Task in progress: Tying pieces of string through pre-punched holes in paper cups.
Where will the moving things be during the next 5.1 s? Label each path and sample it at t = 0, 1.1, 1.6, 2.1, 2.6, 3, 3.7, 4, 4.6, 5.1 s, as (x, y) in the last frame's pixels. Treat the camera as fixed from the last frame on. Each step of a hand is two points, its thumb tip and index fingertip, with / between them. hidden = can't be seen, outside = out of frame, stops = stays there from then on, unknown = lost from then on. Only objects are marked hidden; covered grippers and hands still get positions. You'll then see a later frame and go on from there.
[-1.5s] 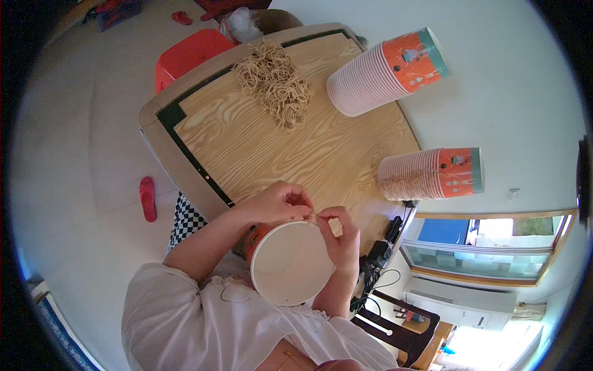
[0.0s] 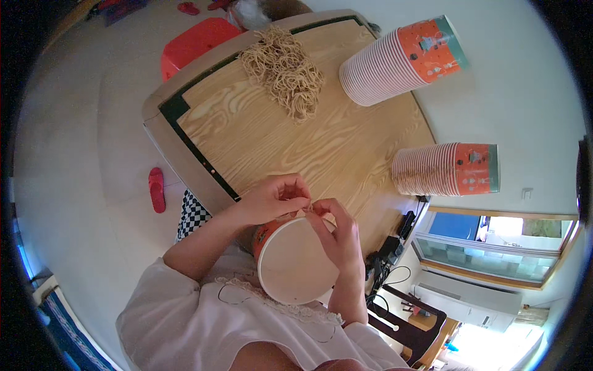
piece of tan string: (309, 209) (308, 209) (308, 209) (305, 202) (304, 204) (311, 204) (315, 199) (314, 197) (314, 207) (314, 207)
left hand: (306, 204)/(306, 201) (304, 211)/(306, 207) (302, 208)/(303, 202) (294, 202)/(298, 200) (293, 204)/(295, 202) (304, 199)/(305, 196) (310, 195)/(309, 191) (310, 188)/(309, 186) (307, 179)/(305, 177) (302, 182)/(301, 179)
right hand: (314, 214)/(317, 209) (315, 212)/(316, 211) (315, 214)/(317, 210) (313, 206)/(316, 202) (316, 208)/(317, 206) (311, 204)/(311, 195) (314, 198)/(315, 192) (316, 201)/(318, 197) (322, 220)/(320, 215) (327, 228)/(325, 209)

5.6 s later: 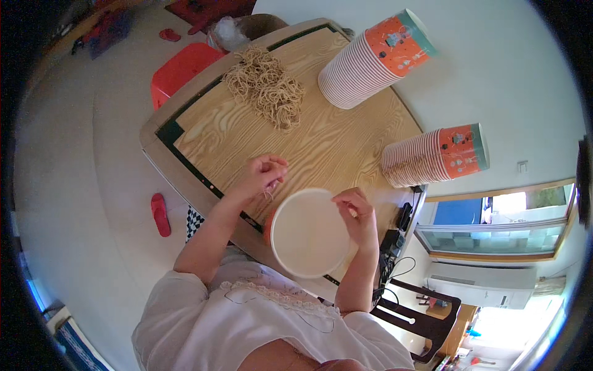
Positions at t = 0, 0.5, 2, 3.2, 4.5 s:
orange and white paper cup: (308, 233) (300, 208) (310, 225) (280, 223) (278, 224)
piece of tan string: (275, 188) (273, 166) (318, 196) (281, 217) (288, 221)
left hand: (284, 171)/(286, 169) (258, 169)/(275, 152) (300, 197)/(298, 195) (274, 188)/(275, 185) (280, 188)/(280, 185)
right hand: (337, 206)/(333, 202) (331, 242)/(326, 234) (337, 201)/(340, 197) (311, 195)/(318, 191) (315, 190)/(311, 180)

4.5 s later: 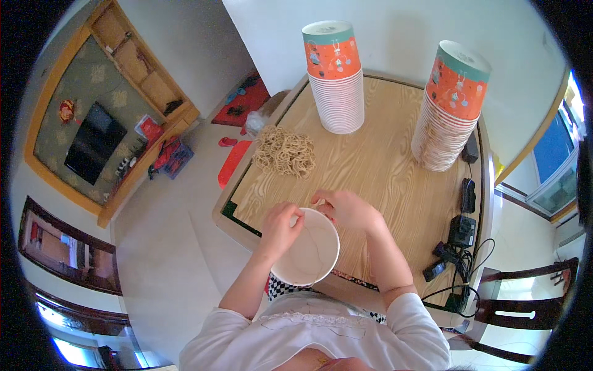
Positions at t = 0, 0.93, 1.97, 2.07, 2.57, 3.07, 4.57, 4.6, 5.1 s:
orange and white paper cup: (305, 247) (311, 252) (313, 254) (313, 254) (313, 265) (310, 264) (316, 264) (316, 264) (318, 269)
piece of tan string: (314, 243) (316, 247) (318, 249) (318, 249) (315, 263) (306, 267) (311, 264) (310, 264) (297, 266)
left hand: (301, 219)/(297, 216) (307, 224)/(305, 221) (310, 225)/(307, 223) (310, 225)/(306, 223) (310, 239)/(306, 237) (308, 251)/(300, 249) (309, 227)/(308, 223) (308, 227)/(307, 223) (286, 217)/(291, 242)
right hand: (324, 210)/(321, 204) (319, 215)/(314, 212) (319, 215)/(315, 214) (318, 214)/(316, 213) (325, 233)/(317, 227) (314, 246)/(308, 238) (325, 213)/(322, 210) stops

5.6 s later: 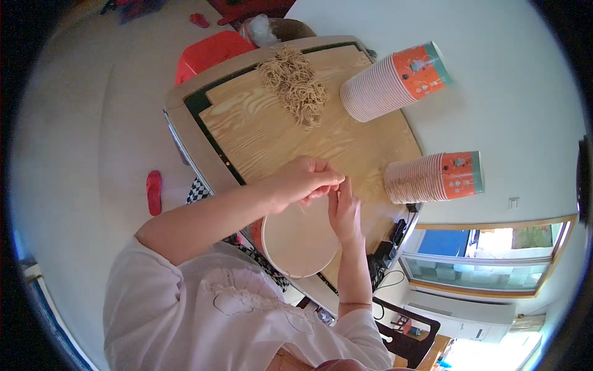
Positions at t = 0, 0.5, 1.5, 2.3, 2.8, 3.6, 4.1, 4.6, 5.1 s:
piece of tan string: (302, 211) (324, 198) (318, 196) (313, 204) (312, 211) (303, 224) (304, 224) (297, 221) (295, 218)
left hand: (341, 170)/(329, 189) (322, 203)/(316, 195) (308, 193)/(313, 186) (304, 196)/(309, 200) (313, 204)/(320, 199) (317, 200)/(318, 196) (313, 201)/(315, 195) (322, 193)/(319, 198) (321, 185)/(317, 195)

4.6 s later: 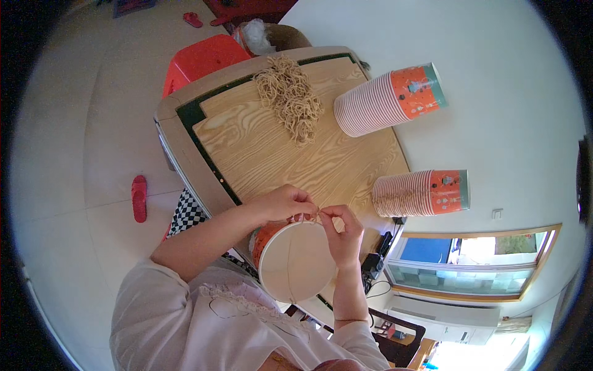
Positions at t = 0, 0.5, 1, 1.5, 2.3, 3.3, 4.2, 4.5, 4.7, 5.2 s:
left hand: (317, 212)/(313, 215) (316, 204)/(311, 214) (310, 209)/(312, 210) (310, 210)/(310, 210) (310, 214)/(308, 209) (292, 203)/(292, 201) (303, 218)/(305, 212) (307, 207)/(307, 205) (305, 208)/(304, 206) (300, 214)/(300, 212)
right hand: (324, 215)/(326, 212) (325, 215)/(325, 208) (322, 218)/(321, 208) (325, 216)/(325, 207) (320, 212)/(319, 211) (313, 216)/(319, 208) (316, 217)/(320, 210) (312, 215)/(315, 209) stops

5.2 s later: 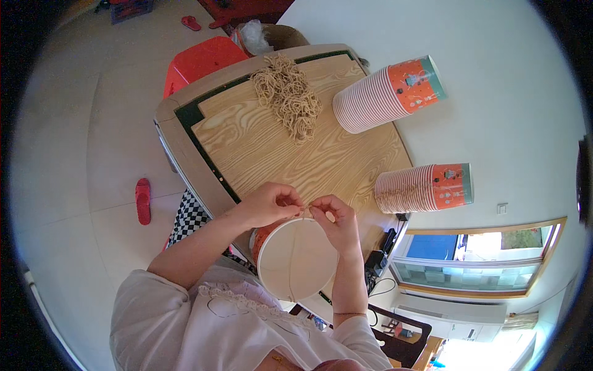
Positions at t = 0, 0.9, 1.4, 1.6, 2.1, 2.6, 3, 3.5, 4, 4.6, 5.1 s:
piece of tan string: (296, 237) (297, 236) (294, 236) (292, 236) (310, 223) (329, 234) (332, 231) (326, 234) (328, 235) (343, 235) (336, 245)
left hand: (299, 211)/(299, 209) (302, 209)/(303, 207) (308, 215)/(304, 211) (302, 212)/(298, 211) (304, 207)/(301, 212) (314, 215)/(312, 208) (309, 226)/(309, 217) (311, 216)/(310, 212) (312, 223)/(310, 218) (307, 236)/(302, 230) (320, 218)/(316, 215)
right hand: (313, 210)/(313, 206) (315, 212)/(317, 207) (316, 212)/(316, 206) (317, 212)/(317, 206) (319, 227)/(322, 220) (328, 226)/(329, 220) (334, 216)/(338, 211) (327, 219)/(329, 212) (329, 220)/(333, 214) (346, 225)/(349, 220) (341, 220)/(342, 213)

